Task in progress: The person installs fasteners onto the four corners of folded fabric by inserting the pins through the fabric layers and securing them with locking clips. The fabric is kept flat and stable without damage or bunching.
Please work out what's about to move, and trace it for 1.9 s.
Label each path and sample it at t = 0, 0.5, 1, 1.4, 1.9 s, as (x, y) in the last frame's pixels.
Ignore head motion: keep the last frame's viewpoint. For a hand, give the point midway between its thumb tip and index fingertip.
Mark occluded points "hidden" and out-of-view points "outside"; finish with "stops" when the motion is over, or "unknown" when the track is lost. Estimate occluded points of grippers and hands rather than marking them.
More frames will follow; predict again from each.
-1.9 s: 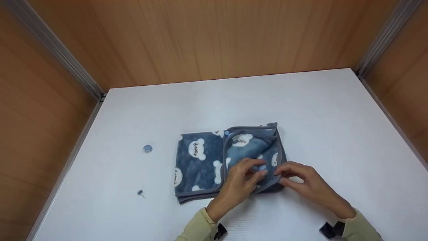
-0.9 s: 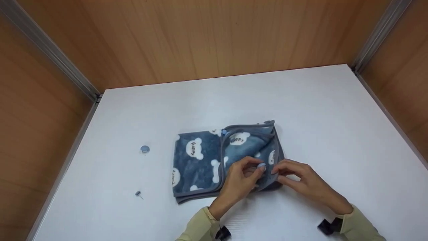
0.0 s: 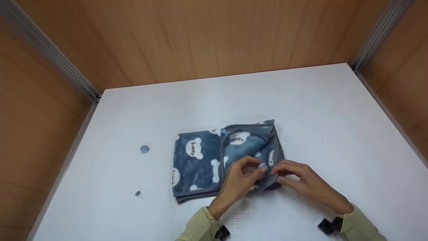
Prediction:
round blue locking clip: (262, 167) (263, 167) (267, 170) (265, 170) (255, 159)
left hand: (262, 166) (263, 166) (269, 170) (265, 173) (251, 162)
right hand: (271, 177) (271, 178) (272, 176) (271, 173) (264, 164)

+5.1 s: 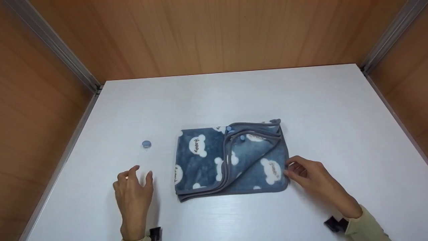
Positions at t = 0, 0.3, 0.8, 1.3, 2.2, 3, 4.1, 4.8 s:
blue-headed fastener pin: hidden hidden hidden hidden (222, 156) (267, 161) (271, 171) hidden
left hand: (139, 171) (131, 184) (135, 188) (140, 171) (221, 154) (264, 162) (273, 172) (275, 173)
right hand: (282, 171) (279, 172) (277, 173) (279, 170) (278, 169) (277, 165) (271, 171) (272, 173)

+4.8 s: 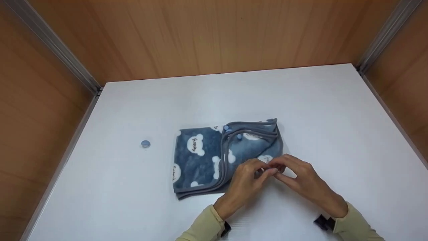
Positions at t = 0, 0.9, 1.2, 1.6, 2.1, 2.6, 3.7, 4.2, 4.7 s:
left hand: (271, 171) (266, 166) (259, 159) (260, 160) (264, 165) (261, 170) (223, 155) (165, 140) (149, 136)

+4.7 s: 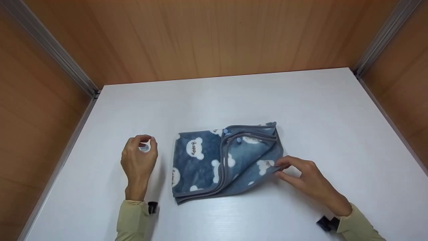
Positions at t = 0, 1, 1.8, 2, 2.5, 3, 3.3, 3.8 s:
round blue locking clip: (144, 147) hidden (143, 149) (144, 145) (159, 140) (185, 142) (201, 145) (222, 150)
left hand: (148, 139) (143, 147) (142, 148) (145, 142) (160, 137) (187, 140) (203, 143) (223, 147)

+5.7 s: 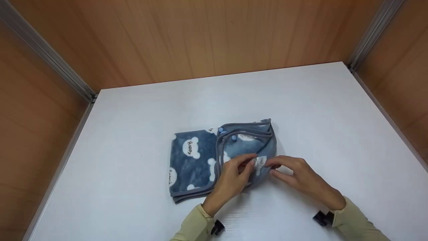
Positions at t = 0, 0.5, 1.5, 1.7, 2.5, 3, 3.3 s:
round blue locking clip: (253, 163) (254, 163) (267, 173) (270, 176) (272, 184) stops
left hand: (254, 159) (254, 160) (265, 174) (267, 177) (263, 177) (242, 154) (228, 142)
right hand: (265, 169) (264, 170) (270, 177) (273, 180) (276, 175) (268, 157) (261, 149)

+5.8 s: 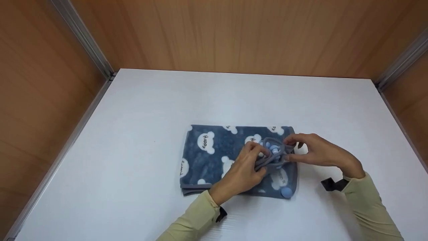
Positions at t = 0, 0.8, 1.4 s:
left hand: (264, 163) (277, 181) (298, 213)
right hand: (281, 154) (293, 172) (292, 169)

